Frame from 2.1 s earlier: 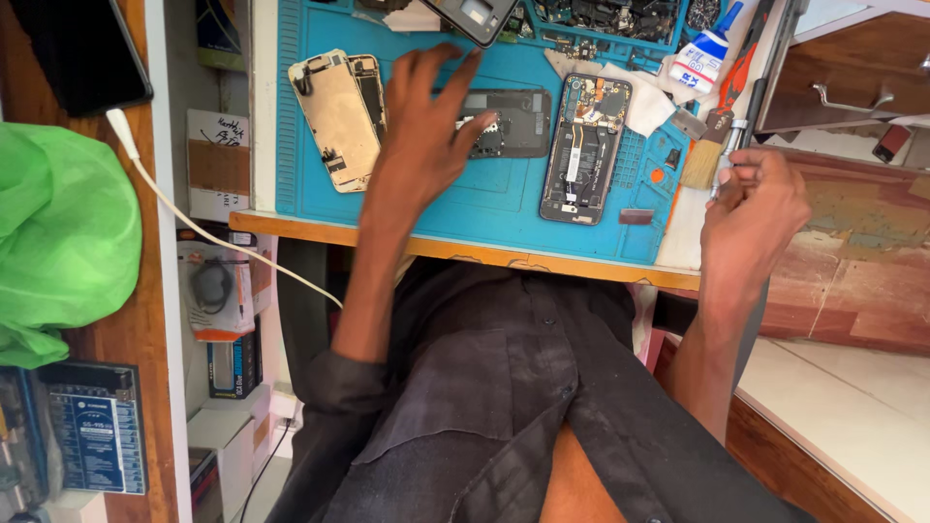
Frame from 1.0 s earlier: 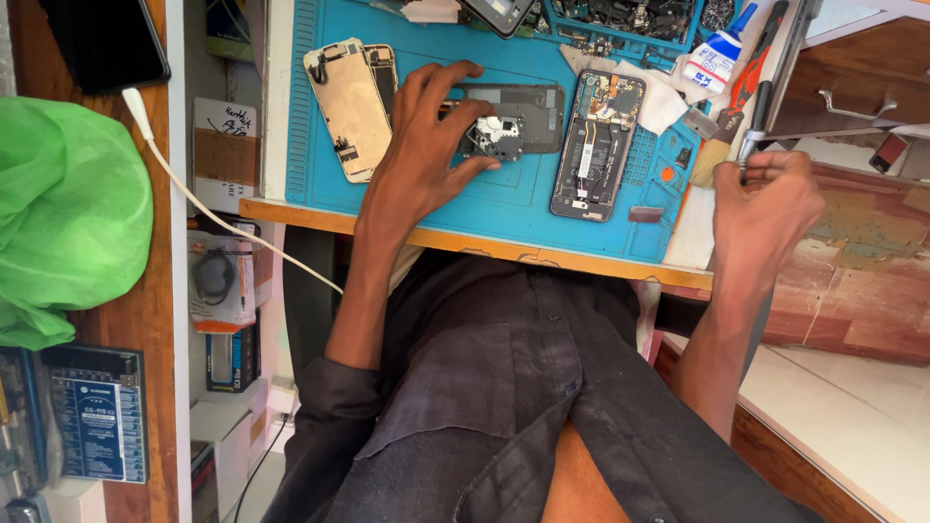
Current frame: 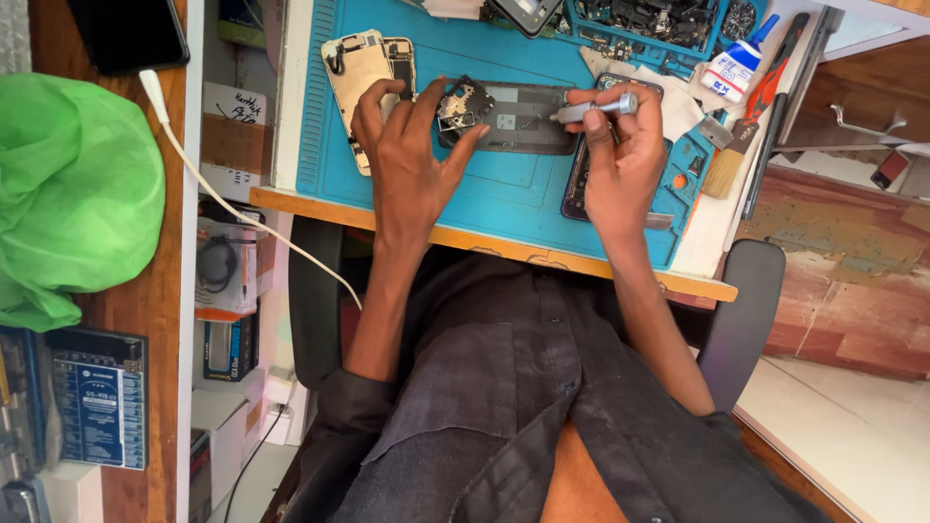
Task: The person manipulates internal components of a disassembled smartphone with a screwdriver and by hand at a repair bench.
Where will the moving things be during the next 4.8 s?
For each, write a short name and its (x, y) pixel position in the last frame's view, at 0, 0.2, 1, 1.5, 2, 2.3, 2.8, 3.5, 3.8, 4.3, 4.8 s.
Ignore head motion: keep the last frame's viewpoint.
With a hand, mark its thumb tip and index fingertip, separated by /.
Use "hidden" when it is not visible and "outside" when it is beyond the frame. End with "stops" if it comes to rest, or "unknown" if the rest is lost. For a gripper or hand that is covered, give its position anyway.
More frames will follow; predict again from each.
silver precision screwdriver: (587, 110) (591, 110) (562, 110) (575, 109) (572, 114) (575, 112) (582, 110) (692, 101) (736, 112) stops
small black and silver motherboard cover: (464, 108) (466, 106) (466, 106) (470, 93) (467, 110) (464, 112) (450, 102) (568, 117) (637, 105) stops
left hand: (483, 133)/(442, 84) (486, 135)/(447, 88) (483, 139)/(464, 101) (475, 118)/(464, 97) (449, 105)/(449, 85) (445, 104)/(449, 88) (450, 107)/(429, 63) (549, 108)/(559, 83) (625, 88)/(637, 70) (619, 89)/(633, 71) (636, 103)/(636, 45)
right hand: (589, 105)/(601, 97) (596, 105)/(606, 97) (566, 105)/(576, 90) (584, 105)/(595, 93) (580, 106)/(590, 86) (586, 106)/(596, 82) (593, 105)/(610, 64) (711, 106)/(702, 73) (765, 119)/(752, 81) (757, 121)/(747, 87) (750, 118)/(743, 87)

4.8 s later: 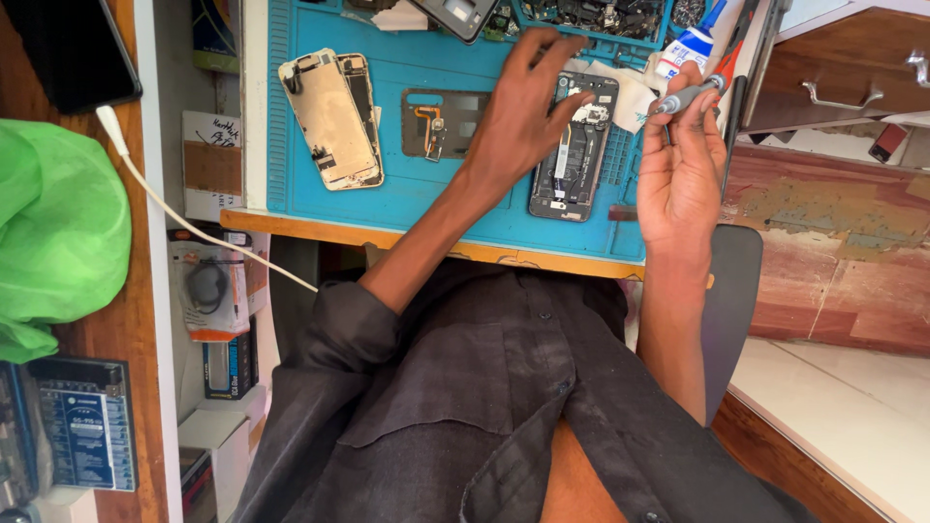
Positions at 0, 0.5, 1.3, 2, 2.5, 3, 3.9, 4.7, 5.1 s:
silver precision screwdriver: (684, 99) (662, 91) (627, 95) (633, 100) (641, 101) (644, 103) (530, 85) (504, 88) (504, 88)
small black and silver motherboard cover: (589, 102) (582, 99) (573, 99) (576, 94) (586, 95) (591, 96) (433, 147) (495, 178) (503, 190)
open blue smartphone with exposed battery: (574, 147) (574, 147) (567, 146) (568, 147) (576, 146) (574, 148) (450, 188) (500, 222) (508, 236)
left hand: (589, 96)/(581, 40) (562, 119)/(555, 74) (547, 86)/(548, 68) (566, 73)/(562, 51) (575, 76)/(585, 50) (576, 75)/(581, 62) (388, 150)/(384, 130) (455, 172)/(454, 145) (464, 188)/(470, 154)
right hand: (704, 101)/(696, 70) (683, 92)/(670, 63) (645, 89)/(631, 84) (651, 98)/(638, 90) (657, 99)/(647, 88) (664, 101)/(651, 86) (521, 80)/(527, 80) (529, 151)/(504, 140) (528, 168)/(519, 157)

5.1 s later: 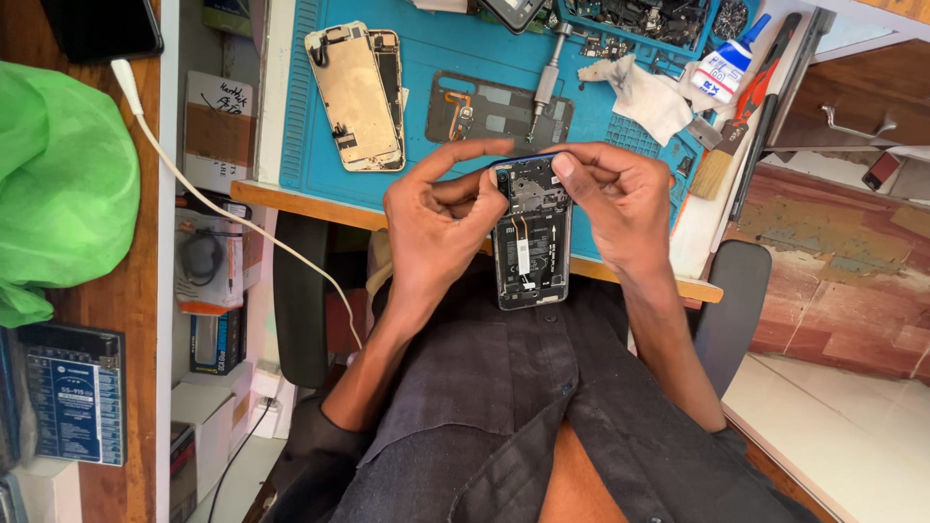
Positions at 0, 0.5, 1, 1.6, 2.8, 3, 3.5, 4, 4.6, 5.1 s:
small black and silver motherboard cover: (533, 186) (534, 189) (548, 211) (539, 297) (544, 303) (541, 303) (540, 303) (545, 306) (546, 308) (545, 315)
open blue smartphone with exposed battery: (532, 232) (531, 231) (540, 267) (541, 270) (544, 275) (540, 275) (541, 276) (548, 275) stops
left hand: (497, 179)/(505, 146) (503, 167)/(517, 147) (514, 186)/(524, 184) (536, 194)/(523, 198) (535, 193)/(559, 189) (536, 195)/(559, 187) (538, 199)/(551, 185) (551, 216)/(564, 189) (549, 224)/(560, 188) (555, 225)/(562, 199)
right hand: (561, 166)/(550, 154) (565, 172)/(561, 146) (542, 238)/(562, 179) (570, 253)/(580, 235) (558, 221)/(568, 190) (559, 219)/(569, 189) (568, 213)/(566, 190) (573, 214)/(585, 179) (569, 208)/(562, 180) (574, 220)/(564, 182)

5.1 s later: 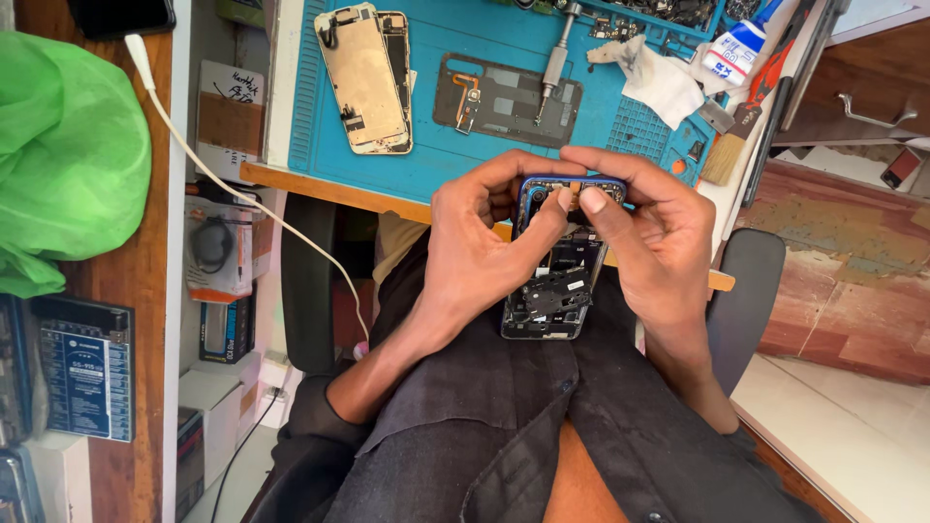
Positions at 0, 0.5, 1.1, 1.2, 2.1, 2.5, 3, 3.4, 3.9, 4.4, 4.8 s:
small black and silver motherboard cover: (555, 292) (555, 299) (554, 293) (552, 290) (575, 203) (567, 192) (568, 195) (569, 200) (571, 208) (566, 201) (574, 207)
left hand: (567, 199)/(575, 172) (569, 206)/(574, 182) (572, 197)/(573, 174) (569, 191)/(570, 176) (504, 152)/(564, 158) (528, 173)/(570, 144) (535, 181)/(571, 135) (524, 197)/(545, 157) (536, 193)/(549, 160) (524, 187)/(538, 165) (548, 203)/(551, 182)
right hand: (587, 193)/(578, 154) (584, 196)/(582, 161) (590, 194)/(576, 155) (589, 194)/(576, 147) (609, 197)/(613, 173) (586, 169)/(598, 152) (597, 178)/(585, 155) (583, 190)/(586, 175) (568, 180)/(581, 177) (609, 179)/(588, 181) (609, 180)/(598, 189)

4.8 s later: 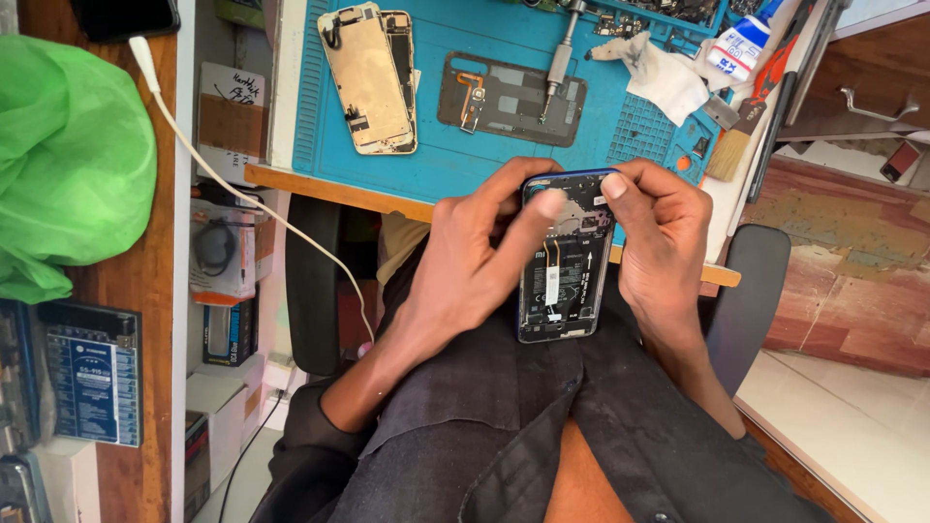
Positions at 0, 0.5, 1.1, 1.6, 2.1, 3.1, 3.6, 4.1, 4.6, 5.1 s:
left hand: (549, 204)/(552, 182) (571, 181)/(558, 186) (569, 172)/(551, 176) (569, 180)/(550, 182) (535, 233)/(545, 156) (527, 230)/(530, 179) (525, 199)/(532, 179) (526, 199)/(534, 172) (529, 198)/(538, 175) (533, 206)/(537, 183)
right hand: (609, 181)/(598, 189) (615, 194)/(584, 185) (613, 204)/(579, 184) (590, 211)/(578, 194) (602, 215)/(588, 197) (603, 219)/(589, 201) (605, 220)/(589, 201) (618, 201)/(592, 189) (606, 195)/(596, 200) (582, 201)/(577, 199)

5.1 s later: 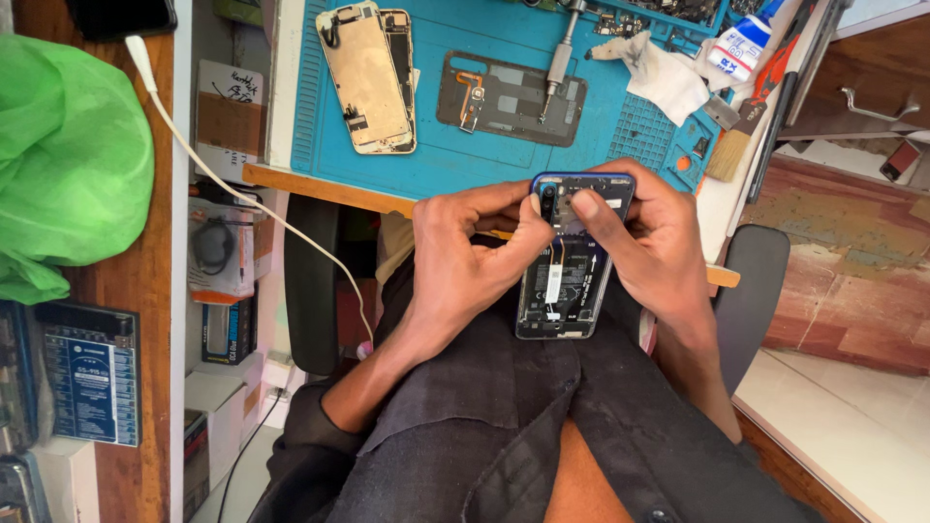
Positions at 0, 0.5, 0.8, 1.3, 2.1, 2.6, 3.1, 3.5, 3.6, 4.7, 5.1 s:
small black and silver motherboard cover: (578, 206) (574, 193) (573, 194) (572, 196) (567, 197) (571, 192) (558, 197) (556, 189) (557, 191) (593, 195) (591, 199)
open blue smartphone with exposed battery: (571, 256) (569, 247) (568, 247) (564, 248) (561, 251) (564, 248) (555, 252) (553, 246) (554, 248) (577, 247) (577, 250)
left hand: (536, 207)/(541, 184) (527, 213)/(538, 165) (529, 219)/(539, 168) (527, 221)/(536, 170) (535, 223)/(537, 171) (541, 224)/(539, 176) (572, 202)/(551, 175) (583, 188)/(558, 171) (586, 186)/(562, 172) (543, 222)/(554, 180) (545, 222)/(559, 175)
right hand: (585, 201)/(580, 200) (585, 174)/(588, 202) (584, 178)/(584, 202) (566, 219)/(567, 193) (559, 219)/(560, 193) (590, 210)/(569, 185) (585, 222)/(561, 186) (622, 203)/(576, 191) (612, 207)/(576, 199) (639, 180)/(612, 178) (639, 187)/(615, 186)

